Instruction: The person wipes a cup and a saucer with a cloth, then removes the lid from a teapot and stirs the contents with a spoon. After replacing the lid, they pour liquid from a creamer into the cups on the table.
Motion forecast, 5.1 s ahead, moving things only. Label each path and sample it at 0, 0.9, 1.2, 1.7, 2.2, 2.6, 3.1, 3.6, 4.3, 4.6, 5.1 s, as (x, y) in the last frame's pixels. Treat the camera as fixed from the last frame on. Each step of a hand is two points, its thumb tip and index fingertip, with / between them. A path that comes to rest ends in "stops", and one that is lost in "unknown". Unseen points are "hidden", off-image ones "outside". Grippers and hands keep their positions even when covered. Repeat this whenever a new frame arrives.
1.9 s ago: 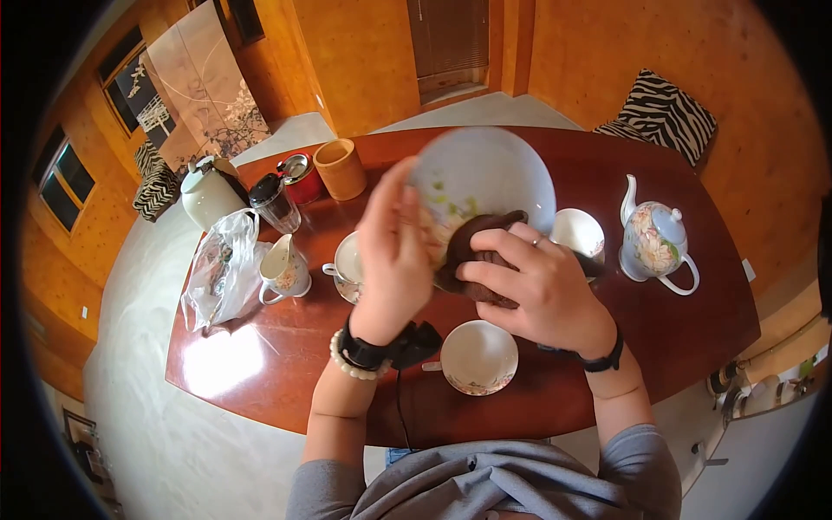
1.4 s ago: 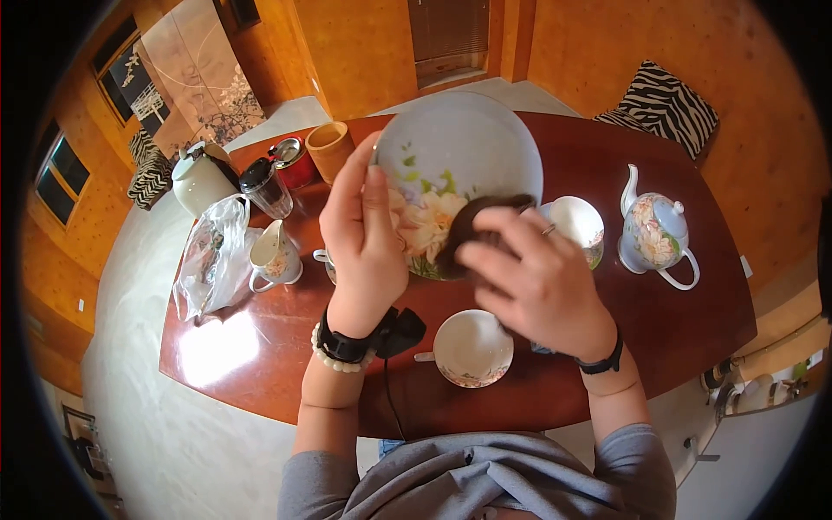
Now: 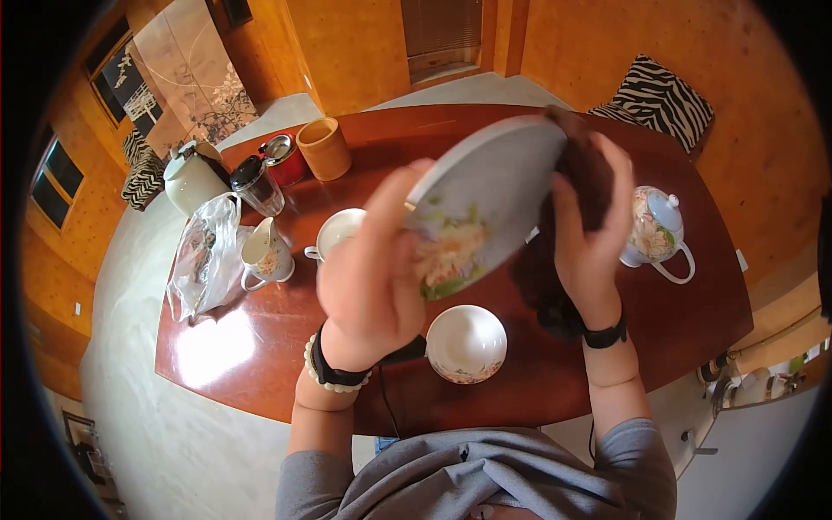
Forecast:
blue floral saucer: (482, 204) (483, 208) (450, 160) (476, 204) (491, 202) (419, 149) (420, 166) (473, 174) (477, 253) (471, 252) (461, 235)
brown cloth: (568, 201) (567, 187) (520, 229) (566, 185) (580, 170) (490, 245) (494, 244) (667, 189) (659, 269) (654, 292) (646, 320)
left hand: (413, 239)/(427, 169) (401, 214)/(413, 152) (389, 218)/(360, 163) (417, 210)/(433, 177) (457, 204)/(474, 181) (392, 204)/(406, 161) (396, 219)/(404, 177) (428, 190)/(424, 153) (449, 173)/(480, 199) (446, 162)/(480, 204) (396, 211)/(424, 229)
right hand: (562, 179)/(584, 134) (557, 178)/(577, 138) (514, 188)/(524, 154) (562, 171)/(575, 132) (571, 159)/(585, 127) (487, 209)/(493, 178) (490, 215)/(518, 177) (670, 175)/(684, 150) (602, 270)/(595, 260) (532, 228)/(529, 223) (508, 232)/(511, 230)

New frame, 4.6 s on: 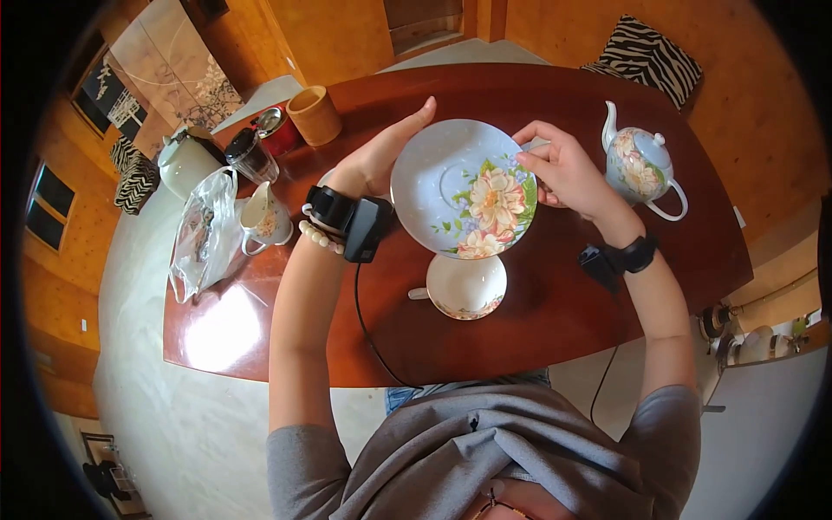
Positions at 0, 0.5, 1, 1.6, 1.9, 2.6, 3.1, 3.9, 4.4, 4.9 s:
brown cloth: (649, 224) (644, 257) stops
floral teacup: (465, 282) (465, 282) (465, 282) (465, 282) (465, 282) (453, 165) stops
floral teacup: (557, 160) (557, 160) (557, 160) (557, 160) (557, 160) (557, 160) (557, 160) (557, 160) (554, 167) (482, 256)
left hand: (431, 100)/(467, 139) (388, 155)/(416, 175) (397, 149)/(406, 162) (423, 176)/(419, 162) (411, 275)/(409, 259) (410, 167)/(418, 181) (410, 171)/(417, 184) (502, 252)/(508, 252) (496, 225)/(501, 223) (455, 265)/(458, 278)
right hand: (518, 156)/(515, 152) (498, 171)/(500, 170) (497, 166)/(494, 178) (489, 174)/(491, 178) (521, 252)/(501, 251) (490, 144)/(469, 153) (482, 148)/(466, 160) (581, 161)/(598, 138) (573, 174)/(566, 162) (512, 267)/(505, 242)

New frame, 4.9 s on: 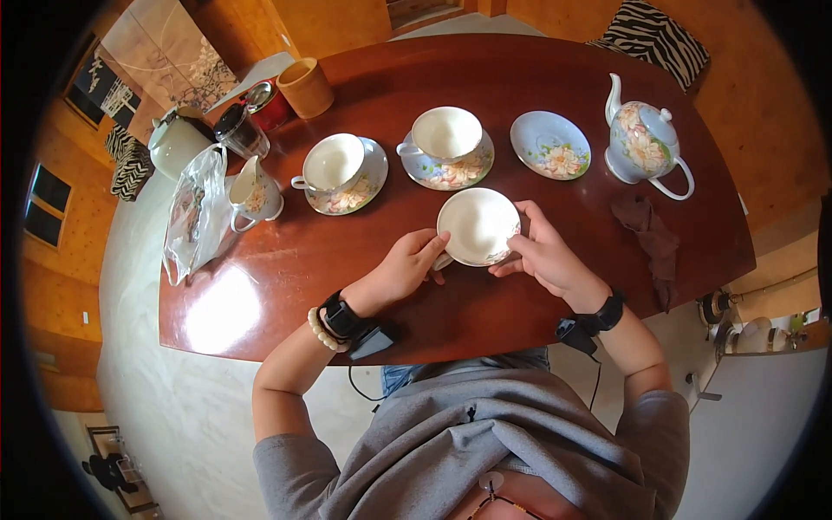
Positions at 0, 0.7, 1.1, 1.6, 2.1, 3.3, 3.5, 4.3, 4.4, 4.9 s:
brown cloth: (650, 240) (650, 240) (543, 208) (478, 245) (468, 253) (438, 244) (464, 253) (521, 202) (522, 196) (529, 132)
floral teacup: (477, 227) (464, 231) (462, 244) (454, 247) (452, 258) (465, 274) (488, 296) (488, 197) (490, 202) (490, 189)
left hand: (448, 237)/(453, 251) (427, 236)/(435, 249) (428, 239)/(426, 263) (425, 236)/(431, 257) (426, 243)/(431, 261) (451, 287)/(459, 265) (456, 295)/(454, 282) (476, 244)/(464, 258) (481, 255)/(470, 265) (508, 212)/(470, 131)
right hand: (509, 240)/(502, 214) (637, 243)/(644, 204) (544, 215)/(524, 174) (491, 250)/(458, 247) (463, 258)/(436, 234) (475, 283)/(446, 228) (497, 272)/(465, 214) (509, 197)/(524, 163) (513, 189)/(534, 157) (540, 161)/(562, 98)

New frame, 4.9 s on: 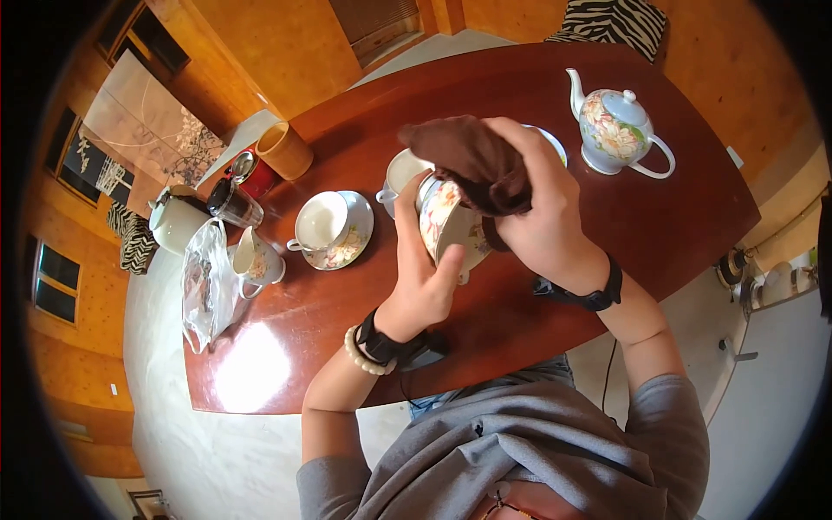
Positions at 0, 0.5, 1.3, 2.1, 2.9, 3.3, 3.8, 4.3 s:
brown cloth: (474, 166) (494, 159) (500, 170) (448, 235) (490, 279) (637, 244) (614, 250) (614, 250)
floral teacup: (454, 227) (475, 224) (445, 252) (442, 241) (445, 242) (430, 246) (448, 275) (447, 279)
left hand: (468, 249)/(425, 176) (499, 280)/(418, 189) (382, 247)/(429, 200) (414, 238)/(430, 204) (426, 256)/(418, 199) (376, 208)/(432, 203) (415, 237)/(452, 244) (407, 255)/(425, 260)
right hand: (495, 189)/(494, 126) (482, 195)/(498, 147) (526, 196)/(524, 148) (472, 250)/(457, 219) (514, 307)/(501, 293) (648, 228)/(638, 206) (489, 265)/(464, 227) (475, 270)/(457, 241)

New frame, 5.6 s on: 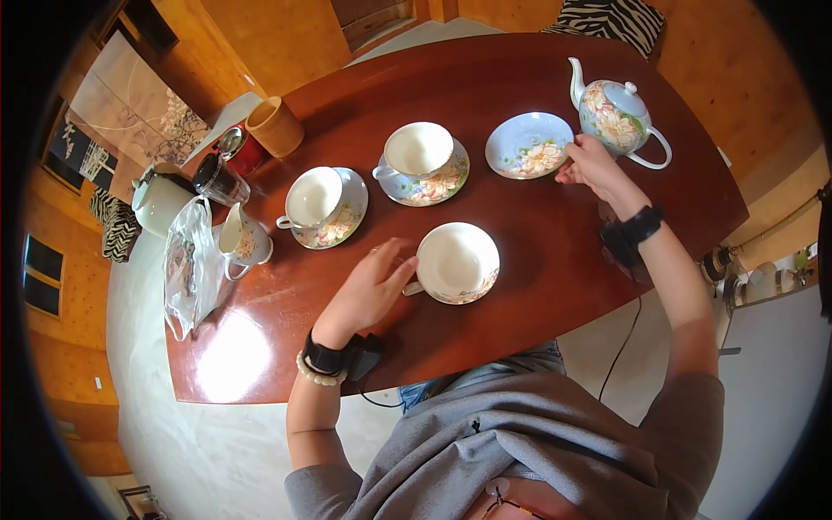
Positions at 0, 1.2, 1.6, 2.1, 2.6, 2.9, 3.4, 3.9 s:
blue floral saucer: (529, 146) (413, 129) (396, 127) (397, 117) (405, 119) (395, 122) stops
brown cloth: (621, 240) (621, 240) (358, 121) (370, 132) (387, 156) (437, 88) stops
left hand: (411, 260)/(408, 247) (322, 120)/(370, 103) (312, 126)/(348, 105) (301, 122)/(353, 109) (314, 124)/(365, 102) (312, 126)/(359, 104) (310, 135)/(356, 120) (310, 146)/(351, 119)
right hand: (564, 145)/(560, 152) (614, 187)/(617, 146) (393, 175)/(356, 122) (403, 182)/(373, 124) (420, 202)/(386, 146) (480, 122)/(457, 65) (457, 125)/(445, 62) (462, 125)/(446, 67)

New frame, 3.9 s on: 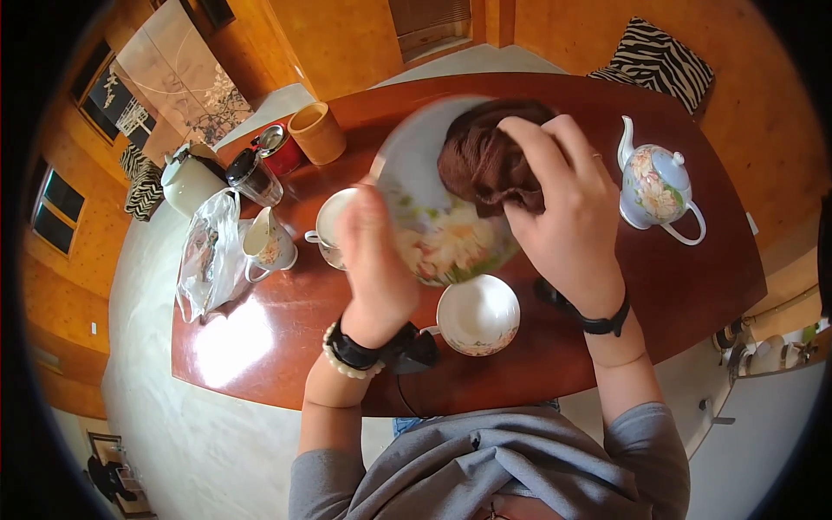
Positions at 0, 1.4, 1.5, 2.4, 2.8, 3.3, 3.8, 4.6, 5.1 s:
blue floral saucer: (450, 190) (448, 198) (476, 217) (476, 207) (438, 158) (462, 204) (421, 166) (465, 206) (429, 145)
brown cloth: (494, 156) (509, 152) (495, 142) (505, 146) (522, 145) (513, 137) (530, 140) (511, 136) (527, 142)
left hand: (355, 195)/(401, 167) (378, 168)/(414, 177) (435, 194)/(453, 188) (424, 181)/(438, 181) (398, 171)/(387, 134) (425, 175)/(434, 183) (332, 181)/(370, 160) (420, 175)/(433, 171) (356, 171)/(367, 137)
right hand: (513, 193)/(511, 135) (522, 199)/(538, 123) (521, 199)/(517, 117) (523, 167)/(537, 121) (506, 139)/(513, 98) (519, 166)/(530, 119) (503, 151)/(516, 120) (525, 163)/(537, 117) (501, 146)/(522, 111)

